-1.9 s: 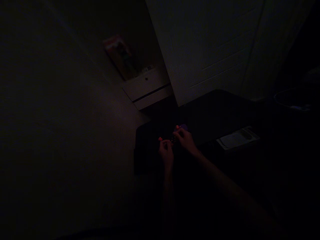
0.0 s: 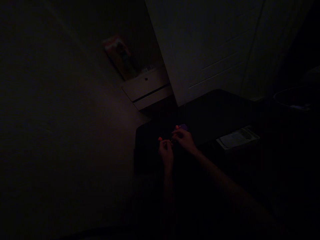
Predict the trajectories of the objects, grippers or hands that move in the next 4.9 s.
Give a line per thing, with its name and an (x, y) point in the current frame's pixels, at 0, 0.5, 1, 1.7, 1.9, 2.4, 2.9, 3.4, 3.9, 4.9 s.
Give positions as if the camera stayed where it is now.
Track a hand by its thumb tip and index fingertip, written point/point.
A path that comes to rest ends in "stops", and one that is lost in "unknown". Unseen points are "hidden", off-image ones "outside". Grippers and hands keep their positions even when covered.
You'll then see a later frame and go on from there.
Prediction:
right hand: (173, 137)/(172, 134) (173, 136)/(173, 134) (174, 136)/(173, 134) (171, 140)/(170, 140) (172, 142)/(169, 141) (173, 142)/(169, 142) (173, 136)/(171, 135) (169, 140)/(169, 139) stops

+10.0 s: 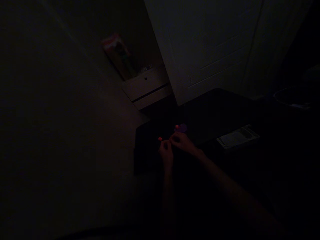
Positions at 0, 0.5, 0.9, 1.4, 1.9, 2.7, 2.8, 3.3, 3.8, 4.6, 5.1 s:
thin beading string with small red beads: (169, 140) (168, 140) (168, 139) (168, 139) (167, 139) (167, 139) (167, 139) (165, 140) (165, 140) (166, 139) (171, 149)
left hand: (168, 141)/(170, 143) (168, 142)/(169, 142) (169, 140)/(170, 141) (170, 140)/(169, 139) (167, 140)/(168, 139) (168, 138)/(169, 140) (168, 138)/(168, 140) (166, 139)/(167, 141) (166, 140)/(167, 141) (166, 140)/(168, 141) (170, 150)/(175, 151)

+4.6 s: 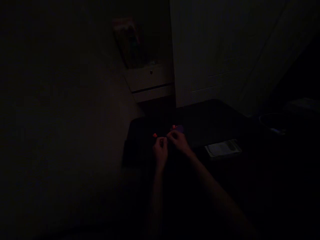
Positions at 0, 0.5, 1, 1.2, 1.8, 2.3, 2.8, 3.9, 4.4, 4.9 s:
thin beading string with small red beads: (165, 137) (169, 148) (160, 139) stops
left hand: (165, 138)/(166, 140) (169, 148)/(172, 150) (163, 140)/(162, 140) stops

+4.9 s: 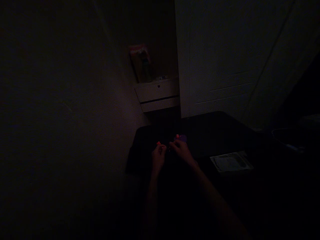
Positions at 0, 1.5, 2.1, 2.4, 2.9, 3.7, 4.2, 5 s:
right hand: (169, 143)/(171, 147) (176, 148)/(173, 146) (177, 148)/(173, 146) (176, 146)/(174, 146) (176, 146)/(174, 145) (176, 147)/(174, 145) (174, 147)/(173, 145) (173, 150)/(171, 146)

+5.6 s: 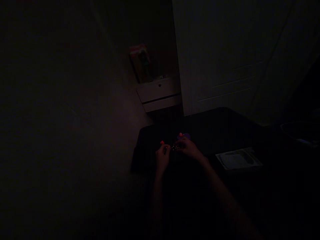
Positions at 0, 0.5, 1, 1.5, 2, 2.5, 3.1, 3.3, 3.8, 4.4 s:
thin beading string with small red beads: (168, 146) (168, 147) (168, 146) (168, 146) (168, 146) (170, 146) (173, 142) stops
left hand: (169, 147)/(170, 147) (168, 147)/(169, 148) (169, 146)/(170, 147) (169, 146)/(170, 147) (170, 147)/(170, 147) (169, 143)/(173, 149) (174, 140)/(174, 150) stops
right hand: (177, 150)/(175, 144) (178, 145)/(177, 143) (177, 148)/(176, 145) (178, 148)/(175, 145) (175, 147)/(175, 145) stops

